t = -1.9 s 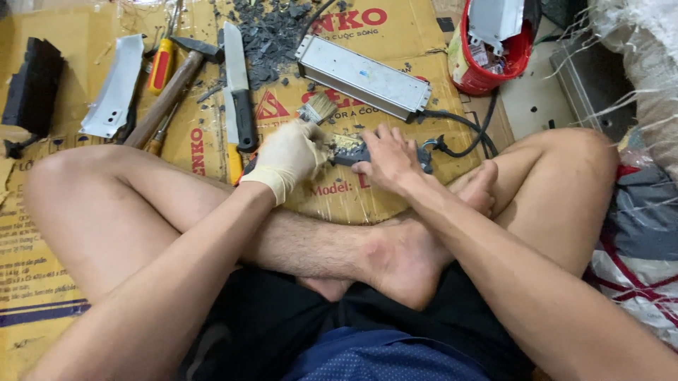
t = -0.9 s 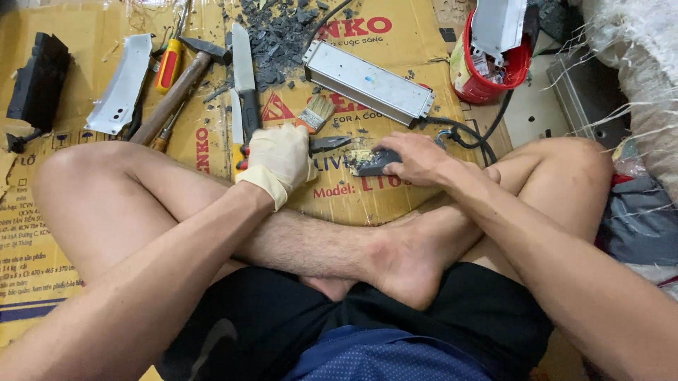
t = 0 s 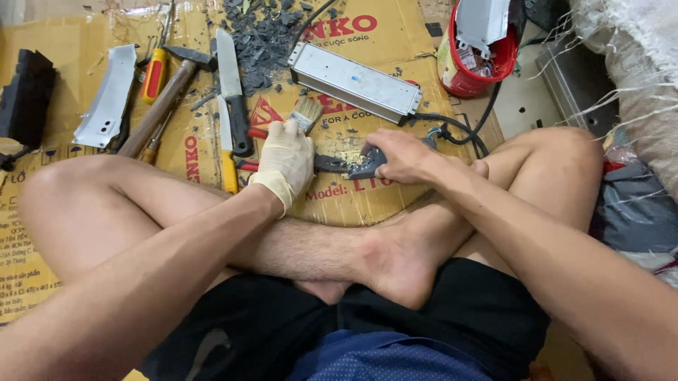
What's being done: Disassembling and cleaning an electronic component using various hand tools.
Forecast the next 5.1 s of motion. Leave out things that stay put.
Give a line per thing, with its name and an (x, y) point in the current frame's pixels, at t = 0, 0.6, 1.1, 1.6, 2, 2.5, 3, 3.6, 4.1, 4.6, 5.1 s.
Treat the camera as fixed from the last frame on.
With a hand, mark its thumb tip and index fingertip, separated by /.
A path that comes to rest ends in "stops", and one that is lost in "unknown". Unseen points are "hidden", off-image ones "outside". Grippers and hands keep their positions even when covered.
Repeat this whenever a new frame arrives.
red-handled pliers: (309, 162) (310, 167) (296, 153) (293, 164) (296, 169) (293, 151) (302, 147) (289, 136) (309, 152) (300, 146) (292, 137)
dark gray potted circuit board with cable: (392, 160) (391, 159) (390, 157) (396, 154) (399, 152) (383, 145) (379, 155) (376, 163) (374, 166) (377, 166) (374, 172)
left hand: (303, 157)/(300, 149) (324, 165)/(304, 172) (294, 164)/(281, 164) (294, 164)/(284, 160) (294, 174)/(280, 162) (297, 159)/(280, 153) (306, 154)/(289, 149) (283, 141)/(280, 124) (318, 178)/(296, 172) (294, 144)/(289, 144) (290, 141)/(284, 120)
right hand: (377, 174)/(367, 152) (376, 173)/(365, 148) (362, 168)/(359, 148) (344, 155)/(356, 144) (351, 158)/(365, 140) (374, 161)/(390, 129) (368, 169)/(385, 145) (358, 188)/(372, 168) (348, 187)/(371, 168) (354, 188)/(373, 173) (356, 190)/(376, 180)

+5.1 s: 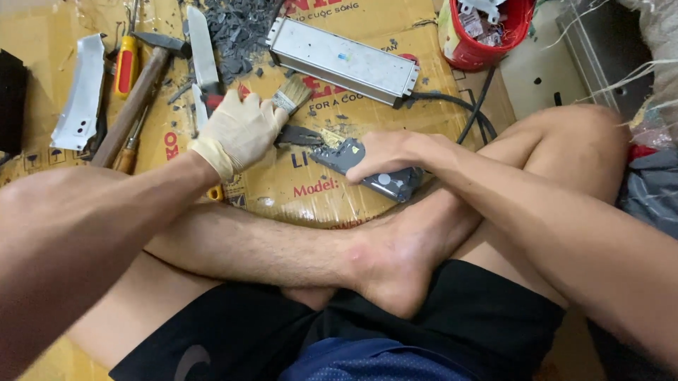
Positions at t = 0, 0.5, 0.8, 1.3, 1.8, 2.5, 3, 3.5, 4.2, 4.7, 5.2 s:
red-handled pliers: (279, 131) (264, 129) (253, 139) (266, 134) (264, 135) (266, 135) (269, 136) (267, 135) (262, 125) (271, 137) (275, 140)
dark gray potted circuit board with cable: (367, 166) (358, 148) (352, 158) (359, 154) (357, 143) (354, 139) (356, 138) (355, 139) (348, 136) (364, 138) (366, 138)
left hand: (277, 135)/(269, 114) (260, 143)/(253, 121) (257, 153)/(245, 144) (267, 145)/(251, 133) (268, 147)/(252, 134) (269, 148)/(256, 136) (271, 149)/(255, 135) (269, 149)/(257, 136) (264, 138)/(250, 128) (261, 136)/(260, 133) (258, 138)/(261, 135)
right hand: (347, 188)/(370, 174) (342, 174)/(361, 138) (314, 131)/(323, 119) (319, 144)/(316, 126) (319, 149)/(317, 123) (315, 148)/(335, 125) (318, 147)/(331, 119) (322, 152)/(333, 114) (326, 148)/(332, 122) (315, 132)/(336, 122) (319, 134)/(339, 124)

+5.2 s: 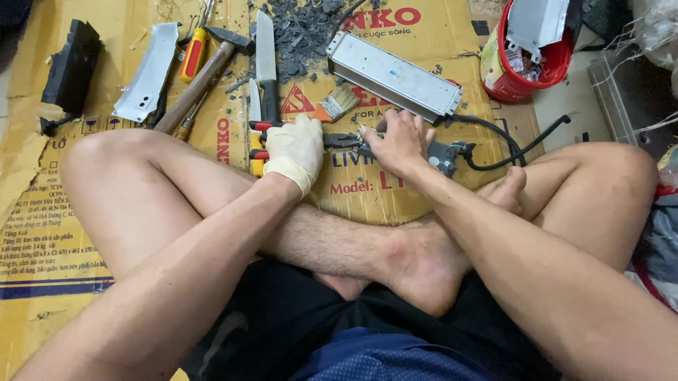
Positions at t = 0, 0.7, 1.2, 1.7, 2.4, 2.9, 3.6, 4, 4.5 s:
red-handled pliers: (319, 140) (312, 134) (329, 131) (346, 140) (328, 158) (341, 156) (342, 123) (342, 123) (351, 127)
left hand: (304, 136)/(306, 133) (303, 133)/(305, 136) (325, 122)/(321, 120) (340, 156)/(338, 150) (351, 157)/(345, 166) (357, 153)/(351, 155) (330, 109)/(328, 112) (332, 115)/(331, 118) (345, 122)/(339, 121)
right hand: (363, 140)/(382, 134) (373, 159)/(393, 140) (379, 164)/(403, 140) (382, 168)/(403, 138) (382, 162)/(404, 129) (383, 160)/(401, 128) (383, 157)/(404, 128) stops

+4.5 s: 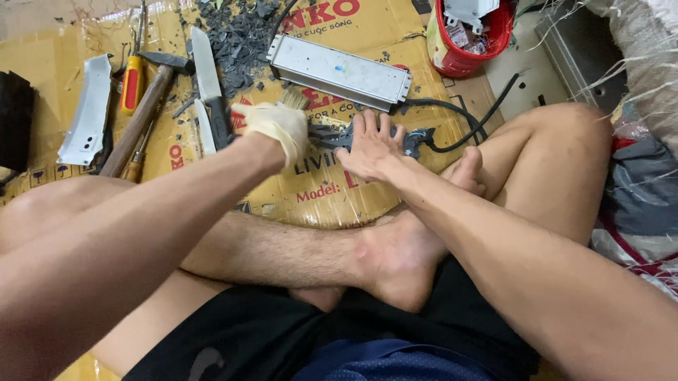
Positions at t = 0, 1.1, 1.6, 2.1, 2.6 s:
red-handled pliers: (300, 130) (286, 123) (288, 134) (292, 142) (291, 152)
left hand: (291, 126)/(286, 125) (278, 125)/(269, 120) (284, 145)/(271, 142) (302, 158)/(286, 163) (303, 161)/(295, 158)
right hand: (342, 151)/(357, 126) (340, 152)/(354, 127) (341, 151)/(354, 126) (340, 152)/(354, 126) (328, 147)/(351, 114)

